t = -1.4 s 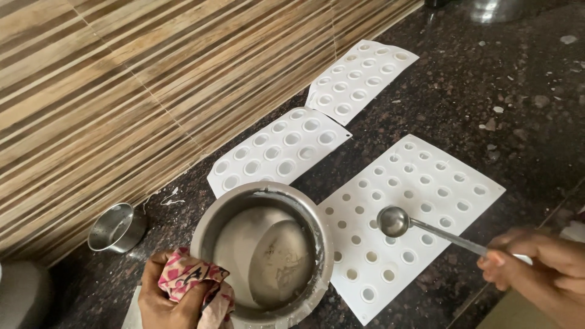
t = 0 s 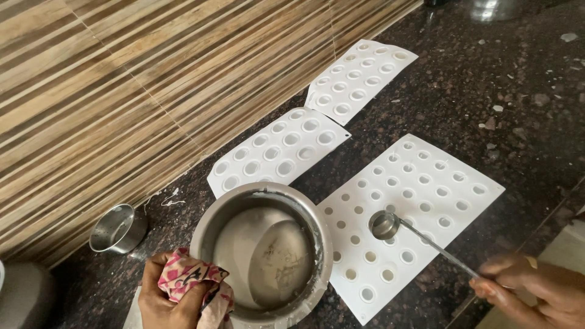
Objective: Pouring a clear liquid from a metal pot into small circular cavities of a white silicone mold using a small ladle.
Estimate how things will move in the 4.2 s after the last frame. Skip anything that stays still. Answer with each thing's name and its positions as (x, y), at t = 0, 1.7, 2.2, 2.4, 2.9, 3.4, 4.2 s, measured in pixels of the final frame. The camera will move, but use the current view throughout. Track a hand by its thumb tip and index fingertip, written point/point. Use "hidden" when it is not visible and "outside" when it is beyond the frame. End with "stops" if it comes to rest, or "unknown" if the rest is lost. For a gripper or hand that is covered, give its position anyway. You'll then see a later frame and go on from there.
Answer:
small steel ladle: (422, 238) hidden hidden hidden (430, 222) (322, 244) (298, 258)

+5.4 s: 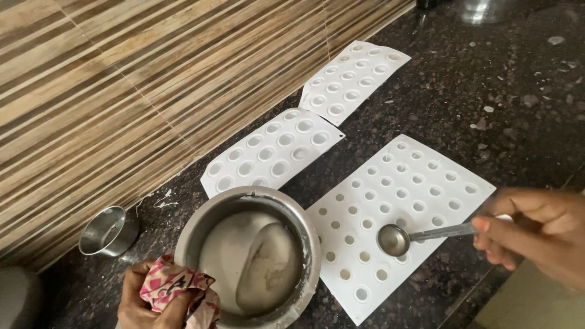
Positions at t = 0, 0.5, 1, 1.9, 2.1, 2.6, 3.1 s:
right hand: (482, 221)/(488, 229) (497, 251)/(498, 250) (501, 277)/(504, 276) unknown

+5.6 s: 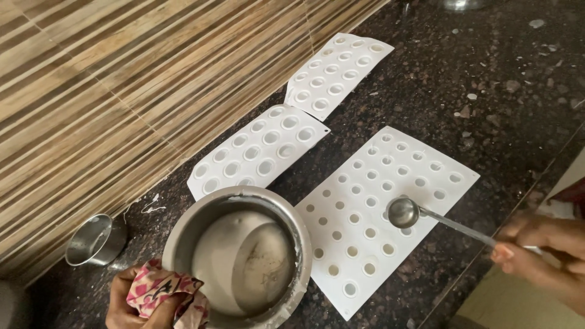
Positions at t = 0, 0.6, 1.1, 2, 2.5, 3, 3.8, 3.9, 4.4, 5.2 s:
small steel ladle: (442, 220) (438, 225) (437, 228) hidden hidden hidden (281, 255) (280, 256) (274, 254) (402, 207)
pink patterned cloth: (167, 291) (168, 290) (169, 289) (163, 292) (163, 291) (163, 290) (174, 300) (173, 301) (175, 299) (176, 289)
left hand: (172, 291)/(151, 272) (173, 288)/(152, 269) (174, 289)/(153, 272) (174, 290)/(151, 274) (168, 291)/(150, 273) (165, 291)/(148, 270) (182, 293)/(158, 271) (183, 295)/(159, 272) (186, 295)/(161, 271) (182, 290)/(161, 271)
right hand: (528, 263)/(520, 266) (508, 283)/(506, 275) (510, 299)/(515, 296) unknown

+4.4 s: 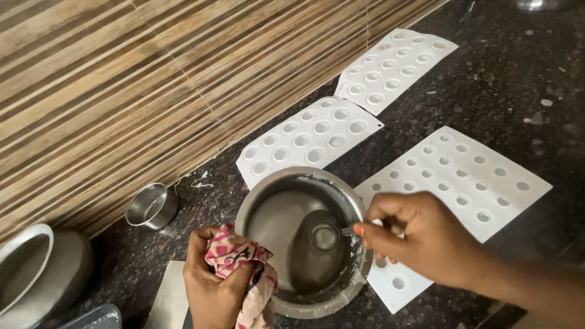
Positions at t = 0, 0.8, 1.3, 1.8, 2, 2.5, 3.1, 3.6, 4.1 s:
small steel ladle: (346, 232) (482, 202) (480, 195) (479, 205) (481, 205) (481, 208) (481, 209) (479, 210) (477, 212)
wide-rimmed metal pot: (303, 242) (297, 238) (291, 239) stops
pink patterned cloth: (242, 263) (233, 256) (228, 258) stops
left hand: (253, 261)/(230, 236) (239, 258)/(220, 237) (231, 258)/(210, 240) stops
right hand: (362, 237)/(371, 243) (538, 163)/(547, 178) (535, 203)/(532, 204) (534, 228)/(543, 231) (533, 234)/(543, 238) (528, 246)/(543, 248) (538, 255)/(547, 256) (536, 258)/(550, 262) (539, 267)/(548, 267)

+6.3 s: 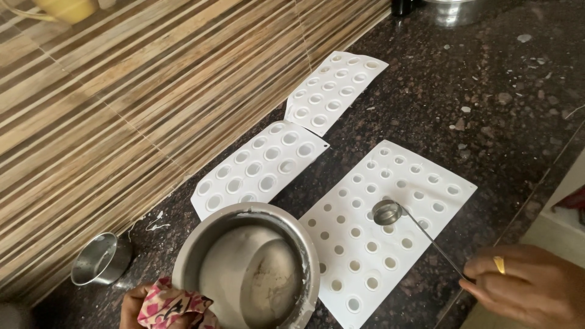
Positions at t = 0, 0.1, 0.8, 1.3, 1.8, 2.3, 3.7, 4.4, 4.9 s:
small steel ladle: (417, 224) (416, 223) (310, 252) (281, 276) (290, 268) (390, 202) (390, 206) (391, 209) (393, 211)
pink patterned cloth: (176, 304) (177, 304) (186, 306) (185, 315) (185, 310) (183, 308) (180, 308) stops
left hand: (179, 306)/(156, 287) (182, 306)/(157, 287) (190, 306)/(170, 286) (191, 313)/(171, 289) (194, 310)/(171, 287) (189, 307)/(165, 289) (188, 307)/(164, 289) (185, 309)/(163, 292) (183, 312)/(161, 292)
right hand: (478, 297)/(488, 290) (481, 296)/(490, 289) (346, 276)/(356, 280) (301, 320)/(318, 317) (324, 218)/(329, 232) (428, 173)/(433, 183) (429, 226)/(428, 221) (438, 239)/(441, 238) (447, 249)/(447, 246)

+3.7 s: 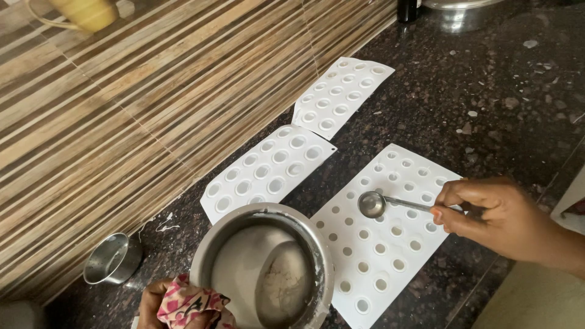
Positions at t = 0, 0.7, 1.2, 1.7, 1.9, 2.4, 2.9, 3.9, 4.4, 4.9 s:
small steel ladle: (401, 203) (402, 206) (403, 208) (405, 209) (410, 208) (382, 188) (380, 197) (382, 201) (383, 202) (383, 210)
right hand: (440, 222)/(439, 217) (449, 235)/(451, 234) (458, 244)/(458, 242) (463, 250)/(471, 248) (462, 229)/(465, 230) (422, 189)/(419, 195) (416, 223)/(417, 223) (429, 240)/(443, 238) (431, 251)/(437, 245) (434, 274)/(437, 266)

